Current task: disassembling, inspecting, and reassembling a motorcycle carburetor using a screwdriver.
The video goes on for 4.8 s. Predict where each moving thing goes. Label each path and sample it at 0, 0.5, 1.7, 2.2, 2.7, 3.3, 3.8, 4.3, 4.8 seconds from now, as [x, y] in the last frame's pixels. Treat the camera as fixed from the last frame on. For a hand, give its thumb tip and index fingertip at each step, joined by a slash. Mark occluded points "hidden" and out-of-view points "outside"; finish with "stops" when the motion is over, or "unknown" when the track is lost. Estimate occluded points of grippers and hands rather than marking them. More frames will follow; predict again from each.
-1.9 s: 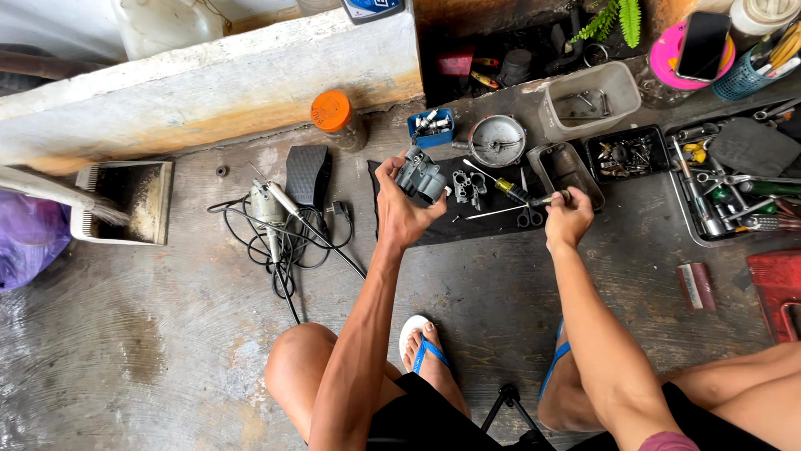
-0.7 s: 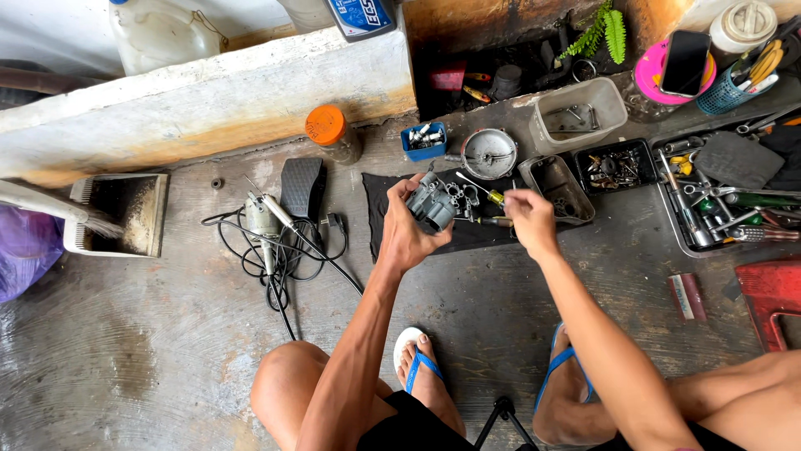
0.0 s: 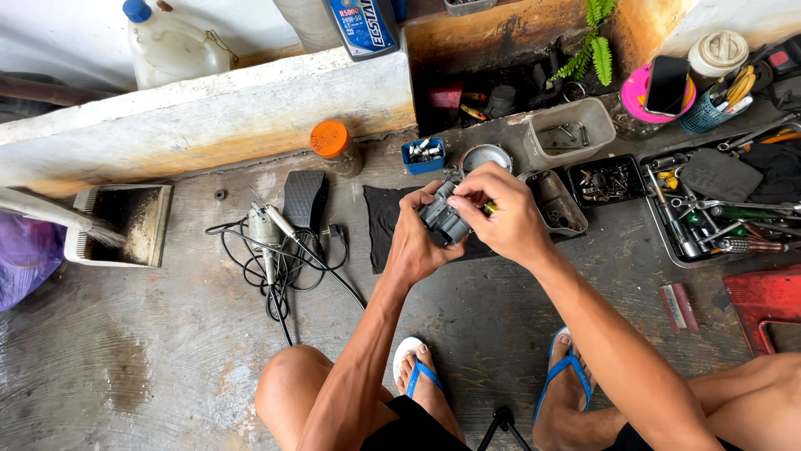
grey metal carburetor body: [444, 215] [442, 223] [435, 225] [421, 209] [430, 208] [439, 220] [450, 219] [442, 202] [432, 204]
small metal jet tube: [452, 197] [504, 210] [473, 199] [455, 231] hidden hidden hidden hidden hidden
left hand: [465, 237]/[429, 201] [465, 249]/[421, 211] [455, 254]/[422, 202] [440, 237]/[406, 178] [452, 237]/[424, 179] [454, 252]/[437, 184] [462, 262]/[450, 186] [426, 232]/[431, 167] [406, 236]/[431, 165]
right hand: [453, 198]/[454, 192] [499, 225]/[509, 204] [491, 213]/[488, 204] [472, 235]/[473, 230] [465, 246]/[468, 243] [486, 175]/[477, 157] [478, 188]/[458, 174] [476, 191]/[474, 184] [468, 200]/[466, 193]

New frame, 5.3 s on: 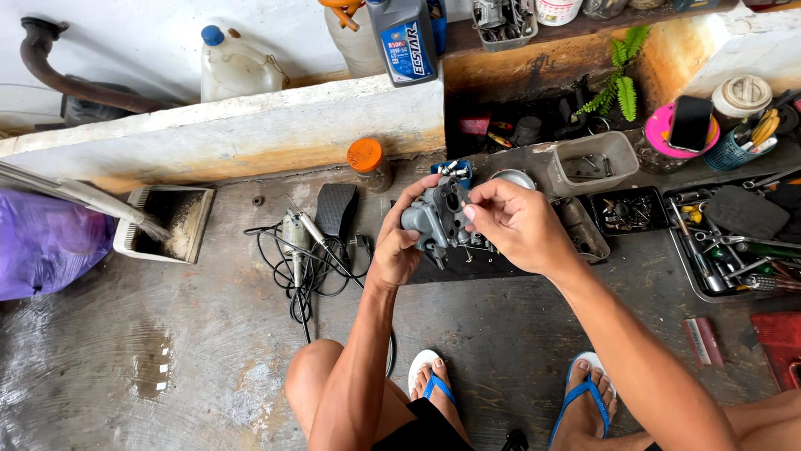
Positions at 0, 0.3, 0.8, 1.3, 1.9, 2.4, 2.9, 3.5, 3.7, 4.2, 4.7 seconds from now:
thin flat dark metal piece: hidden [464, 191] [478, 187] [482, 186] [489, 190] [477, 189] [480, 195] [485, 191] [485, 190] [487, 188] [480, 210]
left hand: [413, 243]/[434, 179] [422, 236]/[438, 172] [434, 229]/[446, 165] stops
right hand: [471, 213]/[468, 206] [465, 210]/[465, 196] [473, 208]/[471, 192] [475, 208]/[473, 193] [478, 211]/[476, 196] [470, 213]/[465, 196] [473, 219]/[468, 196] [472, 216]/[466, 197] [473, 214]/[468, 197] [481, 199]/[474, 176] [470, 220]/[468, 198]

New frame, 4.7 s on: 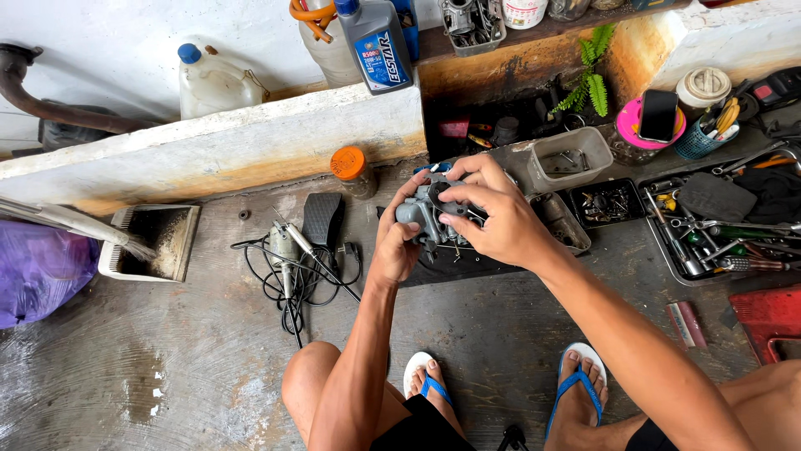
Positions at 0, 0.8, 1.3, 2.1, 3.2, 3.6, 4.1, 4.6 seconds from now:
grey metal carburetor body: [428, 213] [427, 217] [426, 217] [427, 215] [394, 209] [388, 204] [401, 198] [436, 206]
thin flat dark metal piece: [456, 208] [469, 190] [468, 182] [482, 172] [482, 209] hidden hidden hidden
left hand: [414, 230]/[422, 173] [410, 234]/[425, 171] [408, 237]/[425, 169] [406, 238]/[428, 171] [377, 231]/[389, 170] [369, 220]/[380, 168] [384, 206]/[388, 171] [419, 196]/[426, 175]
right hand: [447, 218]/[443, 198] [453, 192]/[446, 186] [459, 184]/[455, 181] [475, 172]/[469, 166] [500, 199]/[491, 195] [489, 183]/[490, 193] [508, 170]/[499, 170] [528, 258]/[514, 255]

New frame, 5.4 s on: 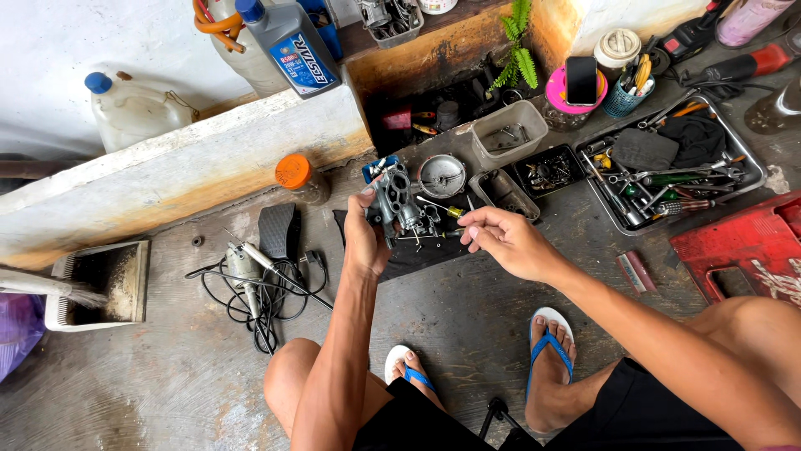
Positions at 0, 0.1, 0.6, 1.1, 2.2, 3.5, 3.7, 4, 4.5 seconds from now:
grey metal carburetor body: [396, 202] [395, 201] [419, 197] [526, 163] [515, 164] [457, 159] [465, 166] [498, 173] [523, 160]
dark grey sanding pad: [645, 150] [645, 150] [645, 150] [645, 150] [738, 113] [579, 208] stops
crumpled black rag: [695, 138] [695, 138] [695, 138] [695, 138] [695, 138] [695, 138] [699, 137] [695, 140] [714, 104]
left hand: [375, 188]/[384, 173] [375, 190]/[385, 174] [402, 174]/[417, 161] [518, 136]/[528, 144] [497, 148]/[516, 142] [440, 142]/[461, 138] [445, 151]/[469, 145] [483, 157]/[501, 155] [507, 145]/[532, 144]
right hand: [476, 232]/[461, 224] [474, 231]/[460, 221] [490, 211]/[480, 205] [619, 177]/[620, 173] [747, 138]/[747, 119] [657, 175]/[664, 163] [678, 172]/[670, 166] [684, 164]/[691, 164] [738, 111]/[737, 106]

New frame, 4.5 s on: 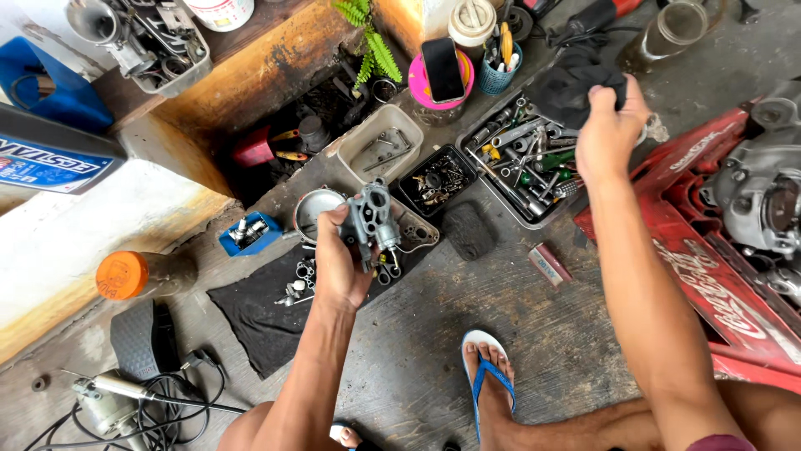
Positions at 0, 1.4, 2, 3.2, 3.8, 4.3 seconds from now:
grey metal carburetor body: [373, 219] [279, 297] [243, 335] [167, 442] [189, 420] [211, 399]
crumpled black rag: [572, 88] [471, 212] stops
left hand: [345, 210]/[379, 193] [238, 292]/[271, 250] [184, 353]/[213, 274] outside/[156, 349] outside/[157, 348] [169, 429]/[175, 335]
right hand: [598, 90]/[596, 85] [410, 238]/[406, 225] [271, 397]/[222, 291] outside/[138, 383] [229, 439]/[161, 364] [244, 394]/[193, 330]

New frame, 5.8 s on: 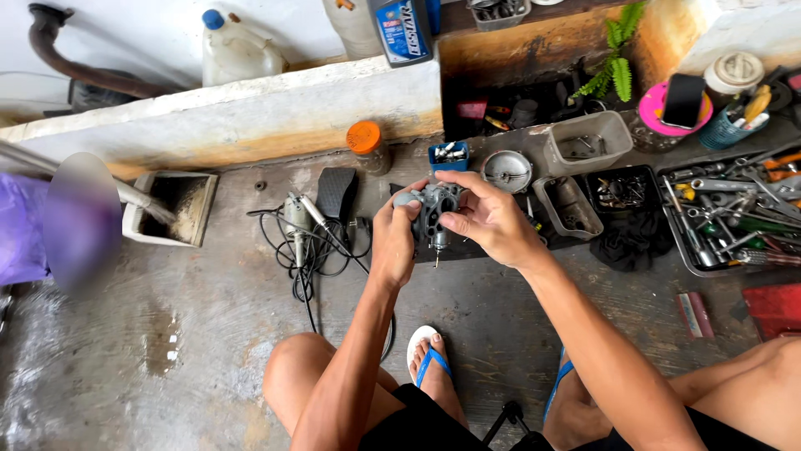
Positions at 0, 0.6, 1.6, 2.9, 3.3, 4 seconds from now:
grey metal carburetor body: [431, 210] [393, 224] [409, 193] [452, 138] [448, 136] [429, 138]
yellow and black handled screwdriver: hidden [511, 209] [511, 209] [543, 177] [529, 225] [517, 229]
left hand: [416, 202]/[425, 180] [384, 213]/[388, 198] [396, 176]/[399, 177] [424, 125]/[431, 122] [408, 132]/[429, 124] [388, 139]/[408, 122]
right hand: [440, 220]/[440, 173] [413, 198]/[408, 185] [469, 266]/[475, 270] [557, 185]/[542, 181] [544, 231]/[528, 231] [527, 240]/[517, 240]

